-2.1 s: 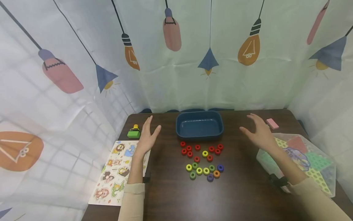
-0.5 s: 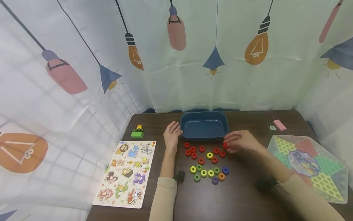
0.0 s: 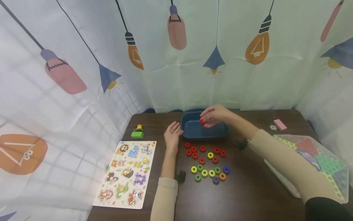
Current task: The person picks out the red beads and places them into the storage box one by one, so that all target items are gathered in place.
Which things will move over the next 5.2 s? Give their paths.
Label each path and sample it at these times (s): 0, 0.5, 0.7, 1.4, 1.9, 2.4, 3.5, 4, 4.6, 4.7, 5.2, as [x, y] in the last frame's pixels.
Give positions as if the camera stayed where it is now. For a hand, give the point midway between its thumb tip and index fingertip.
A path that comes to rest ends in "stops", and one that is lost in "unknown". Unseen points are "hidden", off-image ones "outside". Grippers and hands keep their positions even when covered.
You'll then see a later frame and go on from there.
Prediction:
red ring bead: [203, 122] [190, 124] stops
red ring bead: [223, 153] [223, 153] [223, 153] [223, 153] [223, 153] [223, 157] [201, 123] [197, 124] stops
right hand: [197, 118] [185, 122] [185, 124] [203, 127] [219, 151] [218, 153] [197, 120] [193, 122] [197, 124] [201, 129] [212, 150]

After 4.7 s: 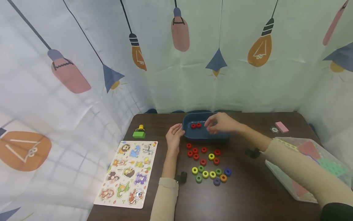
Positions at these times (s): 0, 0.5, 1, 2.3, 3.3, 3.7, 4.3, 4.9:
red ring bead: [217, 152] [217, 152] [217, 154] [204, 123] [204, 126] stops
red ring bead: [216, 161] [216, 161] [216, 161] [216, 161] [216, 161] [216, 161] [216, 158] [211, 126]
right hand: [202, 130] [213, 152] [211, 154] [198, 120] [208, 149] [210, 162] [209, 159] [204, 126]

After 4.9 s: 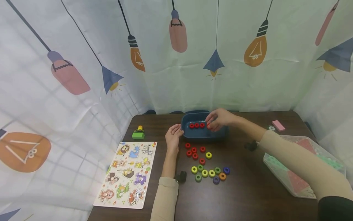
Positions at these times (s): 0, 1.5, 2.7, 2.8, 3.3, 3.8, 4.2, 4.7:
red ring bead: [202, 161] [202, 161] [201, 152] [201, 148] [192, 126] [189, 127] [189, 130] hidden
right hand: [203, 125] [200, 123] [194, 156] [194, 149] [187, 128] [183, 128] [183, 128] [186, 138]

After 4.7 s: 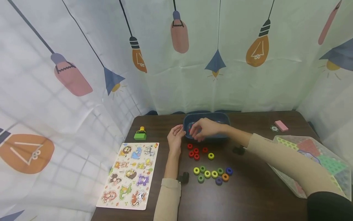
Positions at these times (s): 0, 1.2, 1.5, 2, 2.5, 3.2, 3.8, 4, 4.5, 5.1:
red ring bead: [205, 150] [199, 144] [196, 129] stops
red ring bead: [196, 150] [196, 150] [196, 150] [196, 150] [196, 150] [196, 150] [196, 152] [195, 151] [195, 144] [201, 127]
right hand: [189, 138] [194, 144] [191, 129] [192, 127] [191, 127] [190, 150] [188, 154] [187, 153] [188, 139] [195, 124]

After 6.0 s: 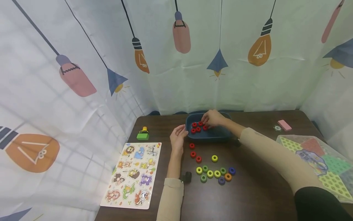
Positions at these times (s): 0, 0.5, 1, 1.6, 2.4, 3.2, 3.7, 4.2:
red ring bead: [199, 159] [199, 159] [198, 160] [197, 162] [208, 130] [210, 128] stops
right hand: [200, 124] [195, 142] [192, 159] [191, 163] [202, 128] [204, 125] [202, 124] [187, 148]

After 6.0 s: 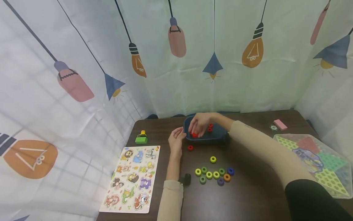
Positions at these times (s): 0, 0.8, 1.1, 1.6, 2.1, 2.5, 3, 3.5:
red ring bead: [190, 148] [190, 148] [190, 148] [192, 149] [194, 150] [196, 156] [197, 147] [199, 133]
right hand: [188, 132] [187, 133] [181, 137] [184, 151] [189, 152] [190, 158] [189, 145] [192, 131]

